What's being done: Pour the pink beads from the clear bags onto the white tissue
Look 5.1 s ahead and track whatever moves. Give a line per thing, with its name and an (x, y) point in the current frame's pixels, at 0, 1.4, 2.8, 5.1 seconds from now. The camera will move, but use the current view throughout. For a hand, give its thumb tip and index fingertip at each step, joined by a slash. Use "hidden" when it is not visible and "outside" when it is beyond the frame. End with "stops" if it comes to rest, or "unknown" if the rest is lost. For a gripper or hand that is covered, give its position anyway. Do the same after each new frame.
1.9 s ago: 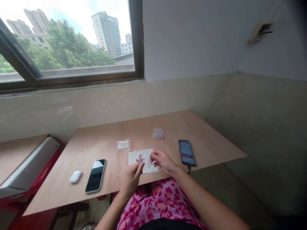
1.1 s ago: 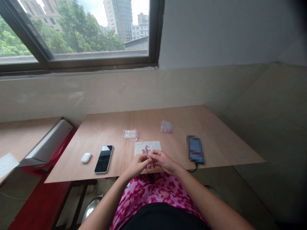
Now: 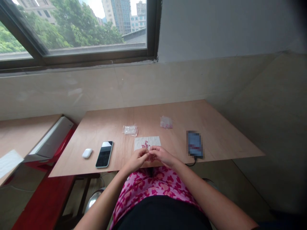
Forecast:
small clear plastic bag: (149, 153) (147, 152) (146, 153) (133, 130)
left hand: (150, 153)/(150, 159) (142, 153)/(141, 158) (148, 149)/(150, 152) (128, 125)/(131, 125)
right hand: (149, 152)/(150, 154) (150, 152)/(152, 154) (150, 152)/(148, 153) (143, 124)/(142, 125)

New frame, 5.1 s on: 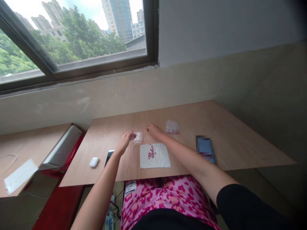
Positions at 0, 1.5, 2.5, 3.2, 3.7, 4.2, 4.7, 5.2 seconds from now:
small clear plastic bag: (137, 137) (145, 149) (138, 137) hidden hidden hidden hidden hidden
small clear plastic bag: hidden hidden hidden hidden (170, 127) (171, 124) (153, 156) (153, 152)
left hand: (132, 132)/(135, 132) (148, 153)/(147, 148) (136, 135)/(137, 131) (140, 140)/(140, 138) (137, 140)/(140, 138) (135, 141)/(137, 141) (155, 163)/(155, 164) (148, 153)/(149, 149)
right hand: (148, 131)/(147, 132) (154, 142)/(152, 143) (157, 149)/(155, 149) (171, 130)/(169, 131) (172, 126)/(169, 124) (170, 125)/(172, 125) (158, 157)/(161, 156) (160, 152)/(159, 154)

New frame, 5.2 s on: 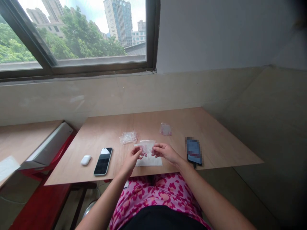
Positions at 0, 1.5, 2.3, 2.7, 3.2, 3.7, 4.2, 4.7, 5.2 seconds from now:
small clear plastic bag: (147, 149) (147, 161) (148, 159) (148, 159) (147, 158) (145, 162) (136, 150) (141, 150) (143, 150)
left hand: (143, 150)/(143, 147) (149, 158)/(147, 164) (143, 160)/(142, 165) (154, 166)/(151, 151) (151, 159)/(151, 152) (149, 155)/(152, 155) (137, 148)/(137, 148) (142, 154)/(142, 149) (142, 154)/(144, 148)
right hand: (154, 148)/(153, 151) (148, 159)/(150, 161) (150, 160)/(153, 160) (150, 156)/(154, 155) (151, 157)/(150, 160) (150, 156)/(149, 156) (155, 150)/(150, 145) (150, 154)/(145, 144) unknown

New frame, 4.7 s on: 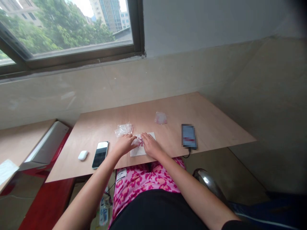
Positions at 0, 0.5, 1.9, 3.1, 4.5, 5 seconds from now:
left hand: (137, 145)/(138, 139) (138, 144)/(139, 139) (131, 143)/(135, 137) (128, 141)/(135, 135) (130, 143)/(135, 135) (129, 140)/(134, 136)

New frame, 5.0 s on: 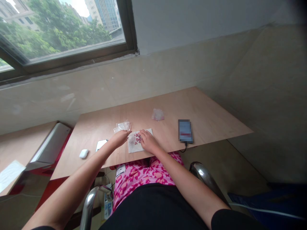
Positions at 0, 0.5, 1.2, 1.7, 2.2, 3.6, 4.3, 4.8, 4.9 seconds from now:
small clear plastic bag: (131, 138) (131, 137) (131, 138) (130, 135) (131, 139) (120, 128) hidden hidden hidden
left hand: (127, 138)/(132, 133) (126, 138)/(128, 138) (128, 139)/(127, 139) (128, 133)/(126, 135) (128, 138)/(129, 134) (118, 129)/(116, 124) (126, 130)/(127, 125) (128, 129)/(130, 123) (128, 129)/(128, 121)
right hand: (141, 140)/(138, 133) (142, 140)/(137, 133) (142, 140)/(138, 133) (142, 139)/(138, 132) (133, 139)/(135, 141) (145, 134)/(146, 133) (154, 117)/(153, 117) (155, 117)/(156, 114) (156, 115)/(156, 115)

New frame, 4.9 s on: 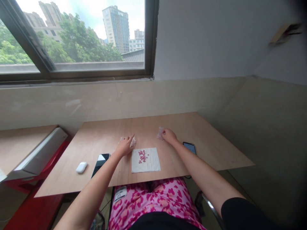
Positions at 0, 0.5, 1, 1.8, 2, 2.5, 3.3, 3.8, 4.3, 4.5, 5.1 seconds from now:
small clear plastic bag: (161, 134) (158, 142) (146, 160) (146, 163) (147, 168) (146, 172) (147, 167) (144, 170) (143, 176) (143, 176) (135, 158)
left hand: (133, 144)/(134, 136) (141, 151)/(143, 147) (142, 163)/(141, 163) (141, 161)/(139, 157) (148, 166)/(146, 174) (148, 169)/(146, 176) (150, 174)/(147, 161) (152, 171)/(150, 165) (149, 166)/(147, 171) (149, 166)/(148, 168) (138, 158)/(137, 153)
right hand: (162, 134)/(162, 134) (160, 146)/(162, 138) (153, 157)/(152, 160) (151, 165)/(152, 166) (148, 171)/(150, 172) (147, 170)/(148, 172) (148, 168)/(153, 166) (149, 168)/(148, 169) (150, 168)/(149, 170) (150, 167)/(150, 169) (153, 153)/(152, 147)

